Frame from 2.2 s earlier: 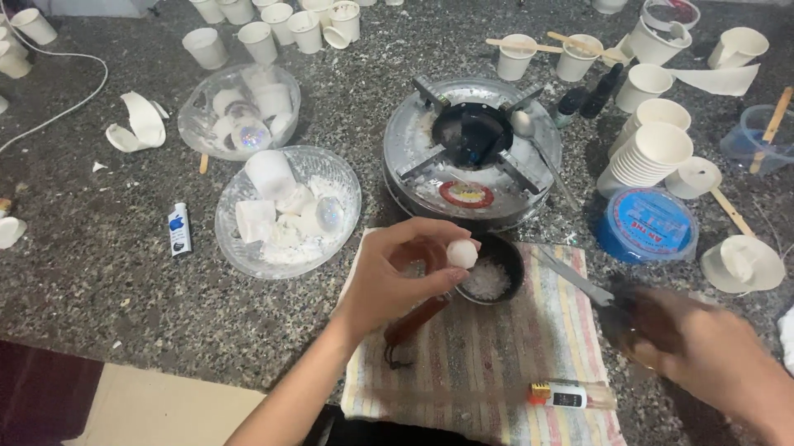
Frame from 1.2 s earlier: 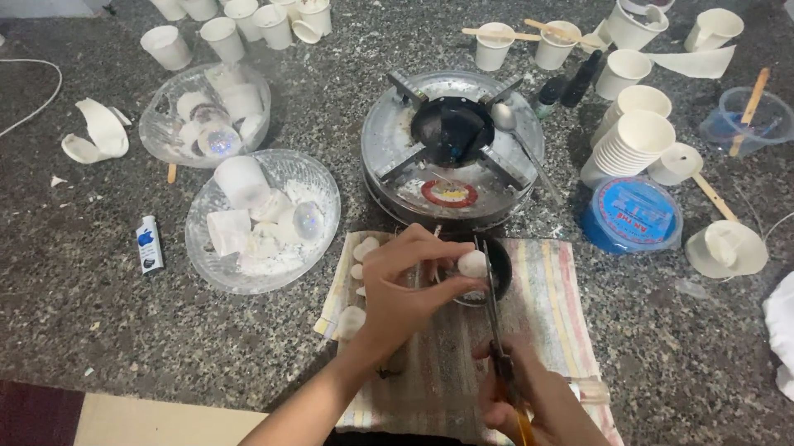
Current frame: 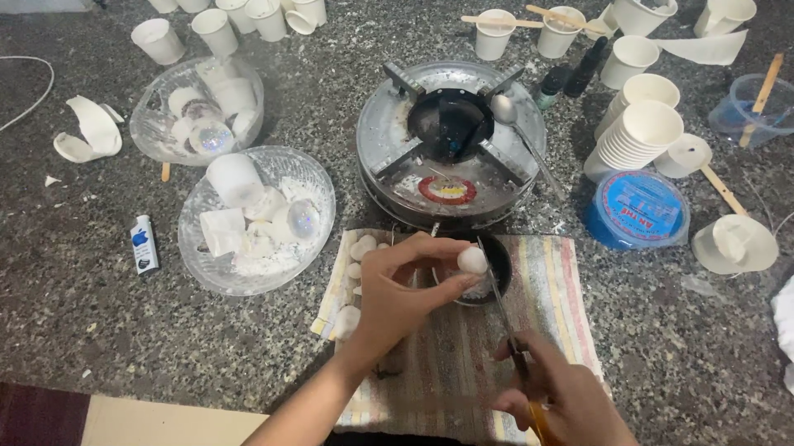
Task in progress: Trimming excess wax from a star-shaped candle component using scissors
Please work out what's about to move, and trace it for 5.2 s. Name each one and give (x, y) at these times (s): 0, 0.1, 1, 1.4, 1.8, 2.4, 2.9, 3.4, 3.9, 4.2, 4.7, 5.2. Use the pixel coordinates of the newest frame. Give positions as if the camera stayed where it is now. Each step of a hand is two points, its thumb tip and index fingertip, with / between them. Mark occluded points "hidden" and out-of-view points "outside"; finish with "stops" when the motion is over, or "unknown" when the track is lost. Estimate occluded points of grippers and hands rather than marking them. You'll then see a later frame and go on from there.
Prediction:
scissors with black and orange handles: (517, 352) (519, 353) (495, 355) (494, 357) (504, 356) (520, 358) (523, 349) (523, 349) (523, 351) (525, 350) (520, 352) (511, 356)
left hand: (473, 275)/(468, 251) (474, 280)/(469, 250) (475, 277)/(465, 246) (465, 273)/(453, 247) (466, 271)/(457, 246) (475, 275)/(475, 244) (470, 266)/(463, 241) (480, 273)/(477, 243) (484, 279)/(483, 244) (486, 284)/(480, 244) (487, 277)/(482, 249) (487, 282)/(476, 254)
right hand: (497, 392)/(501, 357) (498, 385)/(503, 367) (469, 404)/(478, 361) (483, 411)/(470, 371) (493, 405)/(481, 375) (503, 400)/(504, 382) (505, 385)/(511, 370) (496, 378)/(511, 372) (499, 375)/(511, 374) (505, 377)/(512, 367) (509, 390)/(499, 373) (491, 398)/(490, 373)

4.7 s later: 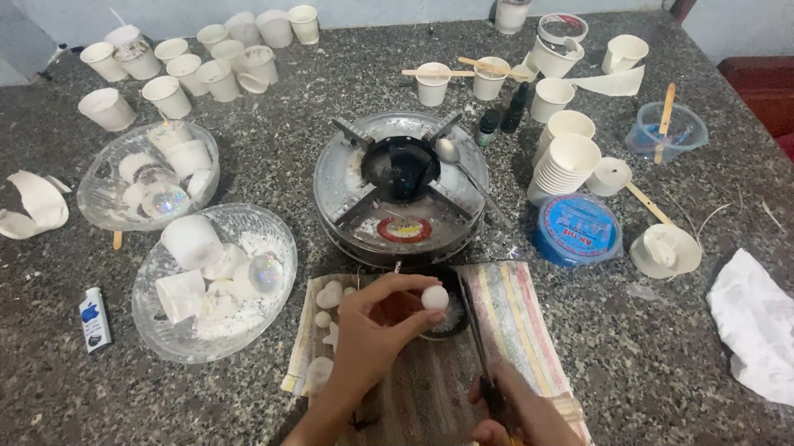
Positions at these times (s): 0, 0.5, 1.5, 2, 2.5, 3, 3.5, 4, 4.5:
scissors with black and orange handles: (486, 380) (480, 385) (482, 382) (482, 386) (484, 380) (470, 387) stops
left hand: (442, 313)/(435, 285) (443, 317)/(430, 291) (437, 316)/(429, 283) (433, 315)/(429, 284) (432, 310)/(426, 275) (431, 310)/(421, 280) (427, 306)/(417, 279) (431, 308)/(425, 278) (429, 308)/(427, 283)
right hand: (479, 422)/(471, 405) (464, 433)/(463, 406) (457, 427)/(471, 405) (464, 426)/(476, 419) (477, 423)/(472, 412) (450, 441)/(454, 404) (453, 429)/(460, 413) (455, 434)/(456, 408) (448, 425)/(465, 414)

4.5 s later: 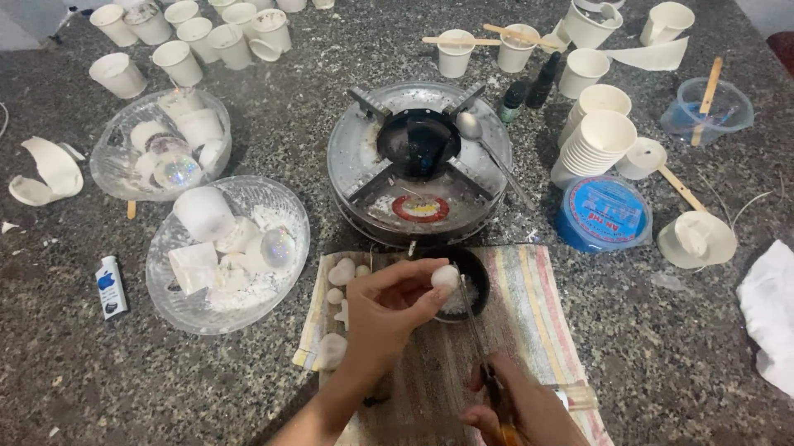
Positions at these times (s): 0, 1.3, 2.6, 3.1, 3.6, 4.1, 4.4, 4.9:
left hand: (447, 291)/(445, 265) (443, 285)/(434, 247) (446, 284)/(444, 254) (443, 290)/(426, 257) (445, 286)/(441, 257) (445, 288)/(426, 248) (443, 289)/(424, 253) (446, 290)/(438, 260)
right hand: (459, 407)/(477, 397) (461, 409)/(474, 385) (459, 411)/(486, 378) (464, 409)/(489, 377) (464, 397)/(488, 393) (458, 408)/(485, 373) (466, 409)/(492, 371) (462, 391)/(484, 383)

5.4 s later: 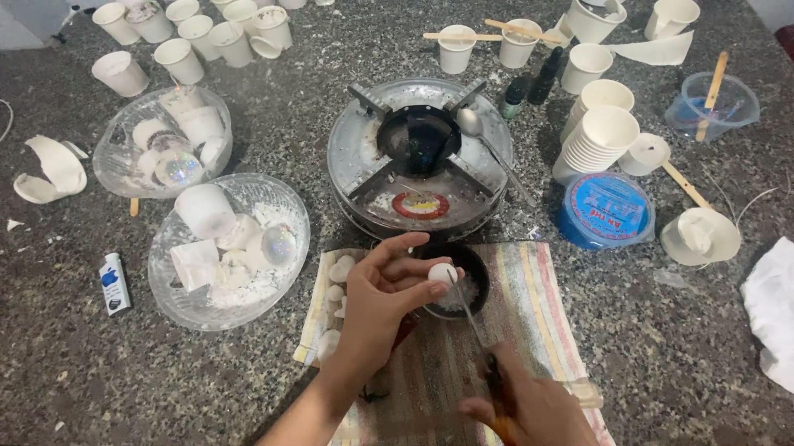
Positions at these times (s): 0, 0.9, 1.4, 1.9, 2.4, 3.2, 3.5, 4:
left hand: (446, 286)/(429, 241) (448, 292)/(431, 239) (445, 293)/(430, 262) (440, 280)/(433, 241) (442, 276)/(441, 259) (444, 281)/(443, 253) (442, 283)/(440, 255) (438, 277)/(434, 252)
right hand: (462, 403)/(491, 365) (470, 405)/(499, 349) (475, 404)/(506, 394) (466, 403)/(492, 383) (449, 407)/(486, 366) (451, 406)/(492, 371) (459, 394)/(488, 382) (466, 380)/(486, 378)

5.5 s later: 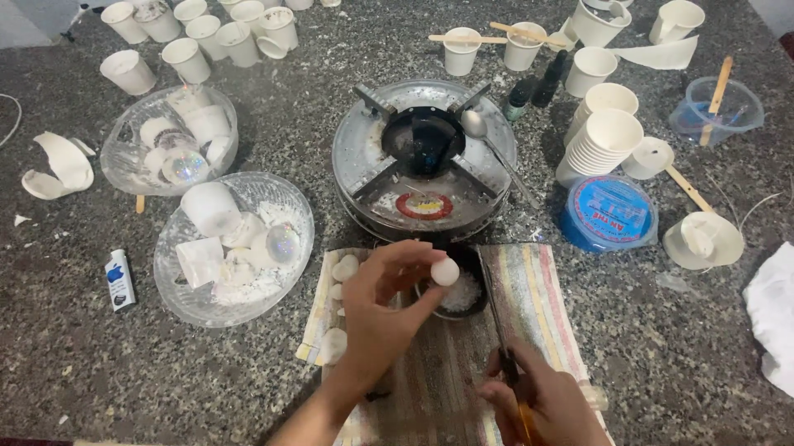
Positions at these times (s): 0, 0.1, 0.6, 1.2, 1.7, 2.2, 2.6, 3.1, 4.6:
small white wax piece: (444, 271) (443, 273) (445, 271) (447, 263) (440, 271) (446, 267) (441, 263) (426, 255) (438, 272)
scissors with black and orange handles: (506, 353) (506, 353) (502, 356) (494, 354) (492, 356) (496, 354) (497, 357) (497, 355) (488, 360)
left hand: (450, 287)/(429, 249) (446, 284)/(430, 255) (451, 290)/(439, 262) (450, 286)/(445, 245) (443, 287)/(426, 237) (444, 285)/(428, 228) (443, 277)/(438, 240) (427, 262)/(431, 241) (445, 285)/(436, 258)
right hand: (478, 380)/(493, 377) (476, 382)/(496, 378) (474, 393)/(489, 382) (464, 394)/(497, 361) (462, 395)/(488, 371) (469, 400)/(496, 349) (469, 395)/(494, 386) (469, 394)/(488, 381) (458, 401)/(483, 373)

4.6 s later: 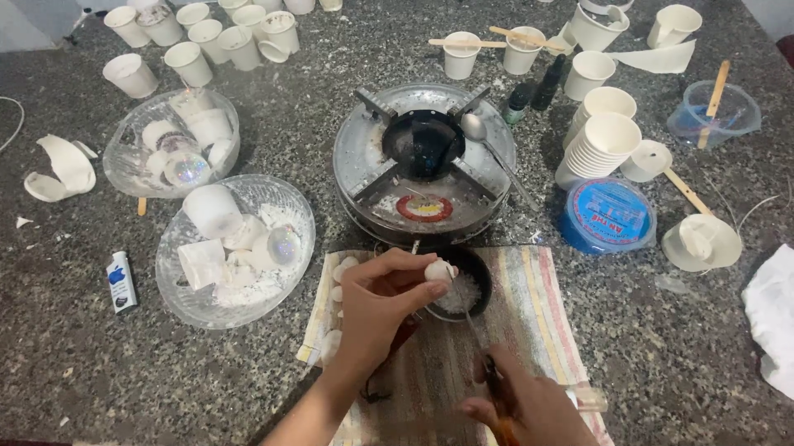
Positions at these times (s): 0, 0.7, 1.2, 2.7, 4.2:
scissors with black and orange handles: (488, 361) (493, 362) (494, 359) (515, 357) (484, 356)
left hand: (445, 286)/(436, 259) (445, 287)/(442, 258) (439, 274)/(444, 251) (455, 298)/(445, 271) (437, 273)/(435, 240)
right hand: (458, 402)/(483, 374) (463, 405)/(493, 383) (469, 398)/(488, 384) (486, 410)/(526, 376) (455, 407)/(485, 359)

